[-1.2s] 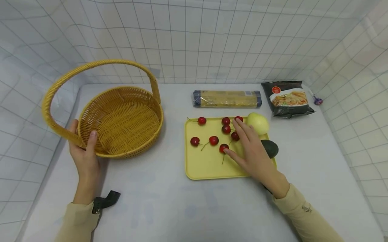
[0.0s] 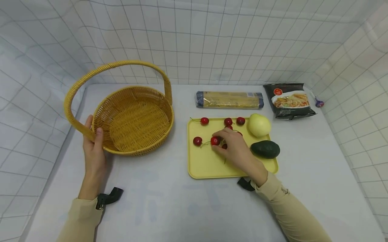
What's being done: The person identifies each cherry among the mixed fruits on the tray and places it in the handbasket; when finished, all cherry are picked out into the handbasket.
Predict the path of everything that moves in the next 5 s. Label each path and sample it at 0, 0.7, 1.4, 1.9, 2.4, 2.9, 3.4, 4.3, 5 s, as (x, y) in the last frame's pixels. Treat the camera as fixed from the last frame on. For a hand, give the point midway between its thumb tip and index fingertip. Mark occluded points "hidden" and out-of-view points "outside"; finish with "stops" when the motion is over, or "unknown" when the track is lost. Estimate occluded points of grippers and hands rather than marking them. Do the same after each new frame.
wicker handbasket: (132, 119) (140, 120) (142, 121) (143, 121) (144, 125) stops
red cherry: (215, 141) (204, 127) (175, 126) (153, 117) stops
red cherry: (198, 141) (198, 141) (198, 141) (198, 141) (198, 141) (196, 146) (196, 146) (195, 131) (187, 129)
left hand: (89, 122) (100, 123) (102, 124) stops
right hand: (206, 142) (196, 128) (170, 126) (178, 125) (186, 141) (188, 147) (187, 147) (185, 133) (179, 129)

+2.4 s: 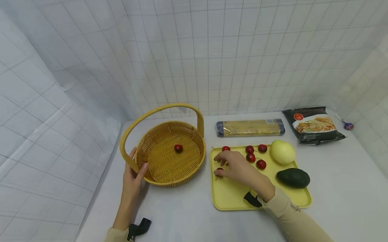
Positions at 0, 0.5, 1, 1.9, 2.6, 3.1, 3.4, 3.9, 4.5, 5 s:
red cherry: (219, 171) (219, 171) (219, 171) (217, 157) (210, 155) (205, 157) (182, 158) stops
right hand: (209, 167) (211, 173) (211, 173) (208, 158) (202, 155) (196, 158) (195, 157) (208, 146) (215, 150) (215, 155)

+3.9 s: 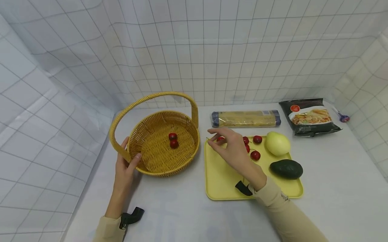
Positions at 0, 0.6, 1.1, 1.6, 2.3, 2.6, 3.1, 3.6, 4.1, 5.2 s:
red cherry: (221, 140) (220, 140) (217, 147) (216, 144) (204, 135) (193, 135) (190, 138) (190, 133) stops
right hand: (202, 137) (210, 141) (209, 147) (208, 144) (194, 135) (184, 135) (181, 140) (182, 140) (196, 129) (243, 123)

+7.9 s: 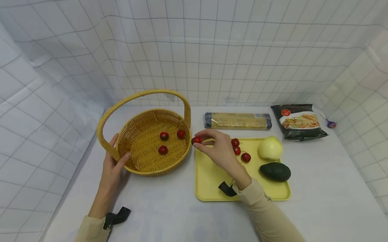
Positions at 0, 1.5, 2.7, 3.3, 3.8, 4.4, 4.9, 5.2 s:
red cherry: (196, 141) (137, 160) stops
red cherry: (235, 143) hidden (224, 144) (218, 146) (217, 146) (214, 141) (199, 135) (189, 137)
right hand: (190, 141) (216, 124) (216, 142) (209, 146) (209, 146) (206, 142) (192, 135) (181, 138)

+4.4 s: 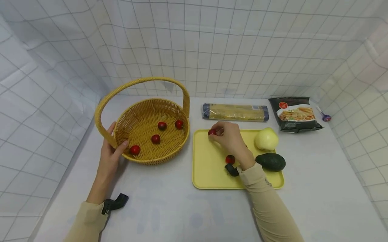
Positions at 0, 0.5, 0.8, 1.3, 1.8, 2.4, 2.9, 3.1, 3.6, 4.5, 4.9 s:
red cherry: (212, 132) (198, 125) (188, 127) (166, 128) stops
red cherry: (233, 142) (233, 142) (233, 142) (233, 142) (233, 142) (233, 142) (233, 142) (232, 142) (232, 138) (205, 129) (189, 131)
right hand: (204, 133) (190, 126) (180, 128) (178, 130) (200, 131) (225, 134) (224, 140) (224, 141) (223, 138) (196, 130) (180, 131)

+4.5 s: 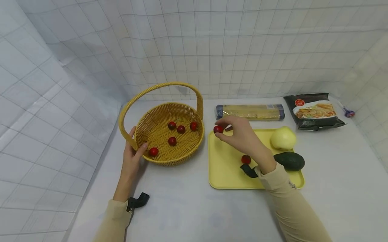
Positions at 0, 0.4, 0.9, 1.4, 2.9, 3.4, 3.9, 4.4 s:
red cherry: (218, 129) (203, 131) (198, 133) (185, 145) stops
red cherry: (246, 159) (246, 159) (246, 159) (246, 159) (246, 159) (245, 160) (242, 160) (232, 148)
right hand: (210, 130) (194, 132) (189, 135) (190, 133) (240, 154) (238, 160) (235, 161) (224, 149)

